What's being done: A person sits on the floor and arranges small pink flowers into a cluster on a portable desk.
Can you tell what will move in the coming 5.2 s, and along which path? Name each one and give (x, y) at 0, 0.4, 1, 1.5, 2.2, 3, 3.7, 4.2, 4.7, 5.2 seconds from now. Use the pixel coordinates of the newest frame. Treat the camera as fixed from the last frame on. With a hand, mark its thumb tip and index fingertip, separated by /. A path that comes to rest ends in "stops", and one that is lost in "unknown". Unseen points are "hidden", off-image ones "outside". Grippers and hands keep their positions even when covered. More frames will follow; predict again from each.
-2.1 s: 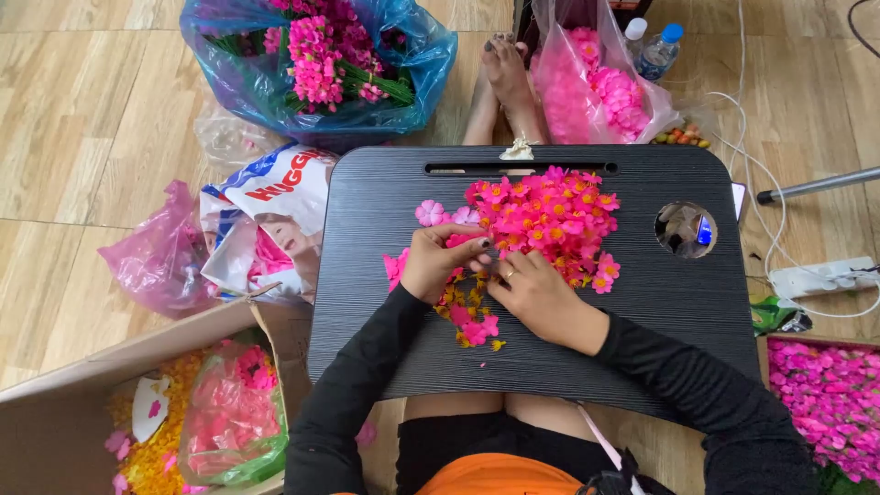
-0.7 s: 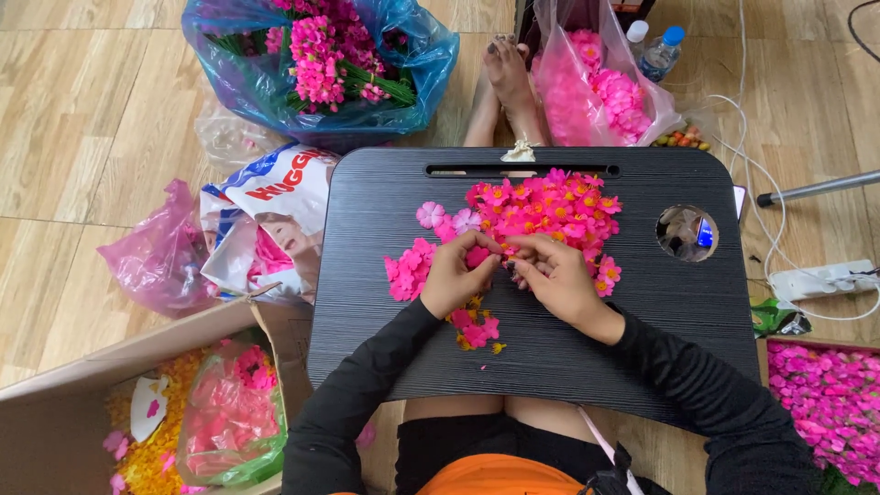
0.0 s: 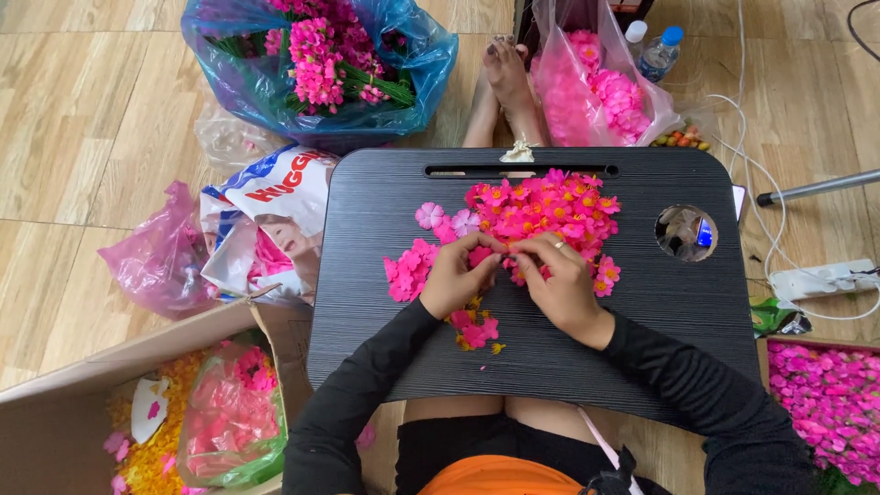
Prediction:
pink fabric flower: hidden hidden (458, 235) (480, 250) (503, 257) (505, 258) hidden hidden hidden hidden
left hand: (497, 259)/(505, 250) (470, 236)/(486, 223) (468, 229)/(476, 220) (490, 245)/(498, 236) (495, 248)/(507, 241) (500, 249)/(511, 242) (452, 228)/(464, 213) (486, 260)/(492, 248) (488, 252)/(501, 244) (470, 242)/(482, 228)
right hand: (516, 251)/(510, 245) (540, 235)/(532, 226) (494, 276)/(479, 273) (510, 266)/(505, 260) (517, 259)/(515, 258) (518, 257)/(514, 256) (502, 270)/(491, 255) (489, 309)/(479, 301) (495, 312)/(482, 298) (489, 316)/(480, 306)

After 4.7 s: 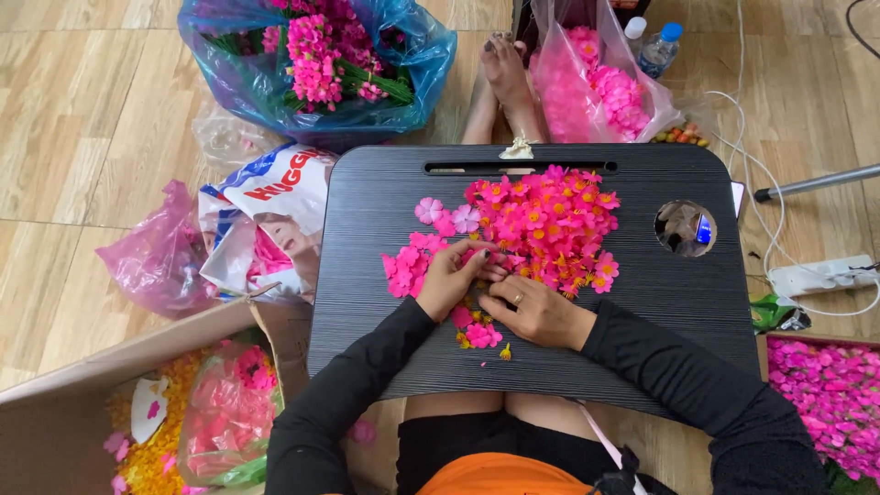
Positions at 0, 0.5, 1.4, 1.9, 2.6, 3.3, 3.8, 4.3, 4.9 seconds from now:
pink fabric flower: (473, 256) (464, 247) (473, 264) (479, 269) (487, 273) (497, 274) (505, 267) hidden hidden
left hand: (486, 251)/(499, 244) (468, 241)/(480, 227) (485, 260)/(491, 247) (494, 263)/(498, 253) (496, 267)/(504, 257) (499, 272)/(507, 263) (483, 261)/(493, 250) (464, 248)/(471, 230) (474, 249)/(477, 240)
right hand: (493, 310)/(480, 297) (487, 315)/(478, 305) (497, 300)/(482, 291) (499, 298)/(492, 289) (507, 279)/(506, 273) (507, 271)/(510, 269) (509, 265)/(512, 266) (468, 349)/(471, 329) (478, 319)/(476, 312)

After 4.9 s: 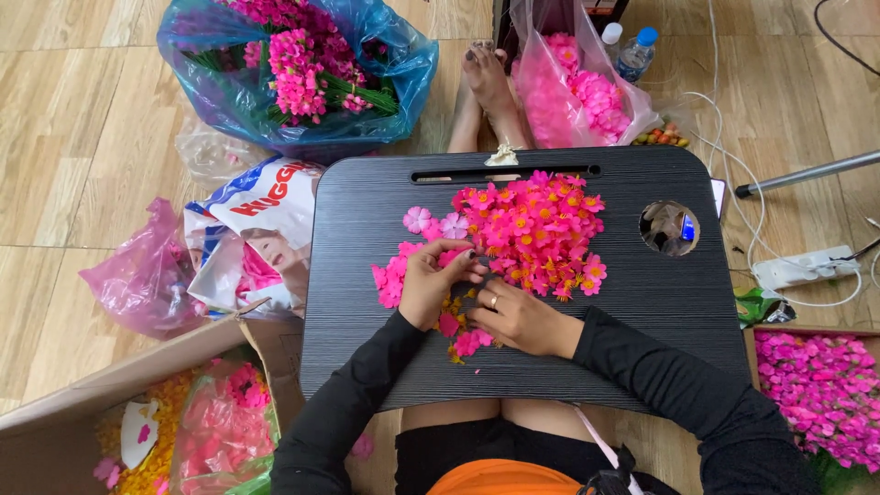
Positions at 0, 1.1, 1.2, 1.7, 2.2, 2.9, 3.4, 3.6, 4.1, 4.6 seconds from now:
pink fabric flower: (452, 256) (484, 276) (486, 276) hidden hidden hidden hidden hidden hidden hidden
pink fabric flower: hidden hidden hidden hidden (451, 253) (459, 267) (468, 270) (472, 274) (490, 278) hidden
left hand: (468, 252)/(471, 242) (489, 270)/(500, 262) (489, 273)/(501, 265) (456, 253)/(465, 245) (457, 255)/(467, 234) (473, 267)/(478, 251) (478, 268)/(487, 257) (481, 272)/(491, 263) (483, 276)/(495, 272) (470, 259)/(481, 246)
right hand: (474, 321)/(472, 314) (504, 278)/(497, 274) (504, 277)/(499, 274) (499, 270)/(498, 265) (478, 305)/(463, 298) (495, 283)/(489, 272) (496, 282)/(495, 278) (497, 281)/(496, 278) (497, 281)/(500, 281) (500, 274)/(500, 275)

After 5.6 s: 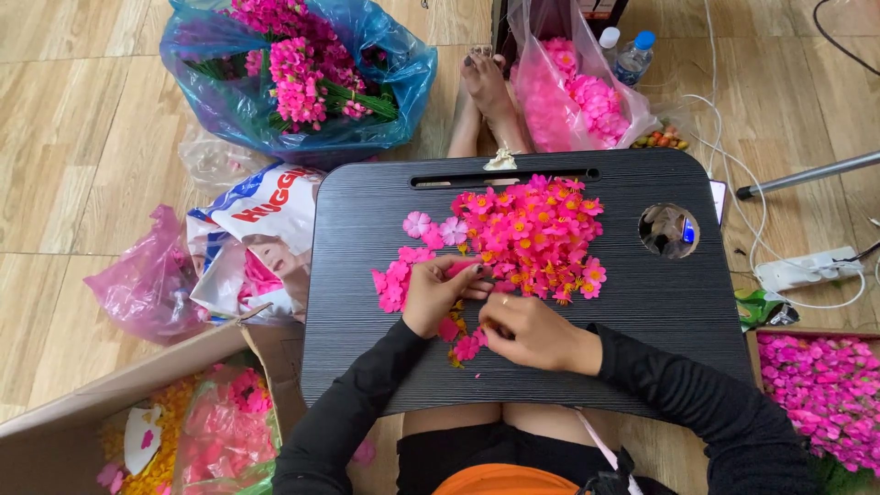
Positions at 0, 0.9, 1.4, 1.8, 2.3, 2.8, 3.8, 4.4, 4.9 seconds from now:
pink fabric flower: (458, 269) (474, 275) (491, 279) hidden hidden hidden hidden hidden hidden
left hand: (476, 266)/(480, 259) (485, 273)/(492, 263) (489, 283)/(501, 275) (453, 260)/(472, 249) (466, 259)/(469, 250) (461, 254)/(464, 249) (470, 257)/(471, 245) (467, 257)/(471, 247) (478, 265)/(480, 256)
right hand: (487, 326)/(484, 326) (499, 289)/(494, 287) (501, 287)/(501, 282) (503, 277)/(502, 278) (478, 312)/(455, 305) (476, 319)/(455, 310) (469, 317)/(443, 307) (470, 312)/(463, 305) (492, 279)/(491, 271)

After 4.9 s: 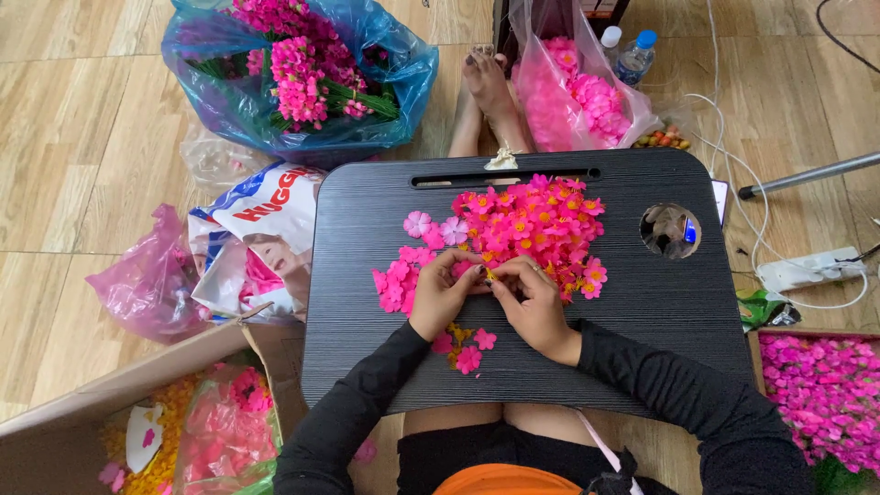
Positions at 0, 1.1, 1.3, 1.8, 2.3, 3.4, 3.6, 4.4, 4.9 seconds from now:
pink fabric flower: hidden hidden hidden hidden (452, 257) (453, 259) (458, 262) (472, 270) hidden
left hand: (479, 267)/(482, 258) (481, 272)/(487, 266) (443, 247)/(447, 241) (433, 244)/(441, 229) (465, 258)/(467, 240) (469, 257)/(469, 247) (472, 263)/(471, 247) (476, 267)/(481, 256) (461, 257)/(468, 249)
right hand: (493, 280)/(493, 273) (493, 278)/(496, 281) (488, 260)/(494, 259) (461, 303)/(451, 293) (457, 314)/(444, 302) (485, 284)/(480, 271) (489, 282)/(485, 266) (490, 275)/(488, 266) (493, 258)/(490, 256)

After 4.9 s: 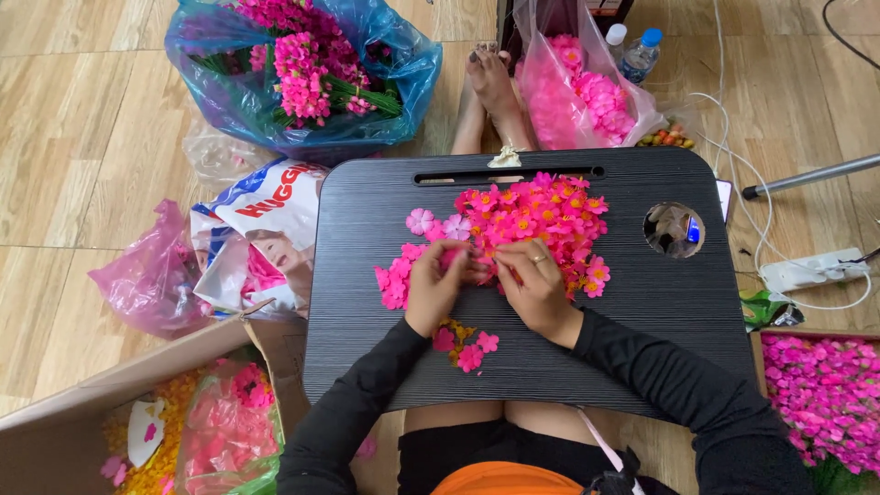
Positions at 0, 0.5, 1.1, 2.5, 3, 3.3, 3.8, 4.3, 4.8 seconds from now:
left hand: (463, 254)/(470, 246) (441, 247)/(453, 232) (458, 249)/(463, 236) (455, 248)/(461, 231) (440, 241)/(448, 226) (441, 242)/(449, 225) (429, 233)/(435, 225) (436, 236)/(444, 223) (445, 241)/(449, 230)
right hand: (495, 255)/(493, 253) (477, 289)/(461, 275) (477, 293)/(465, 287) (500, 266)/(499, 266) (476, 284)/(461, 272) (467, 292)/(446, 281) (471, 282)/(463, 268) (474, 282)/(468, 270) (478, 280)/(460, 275)

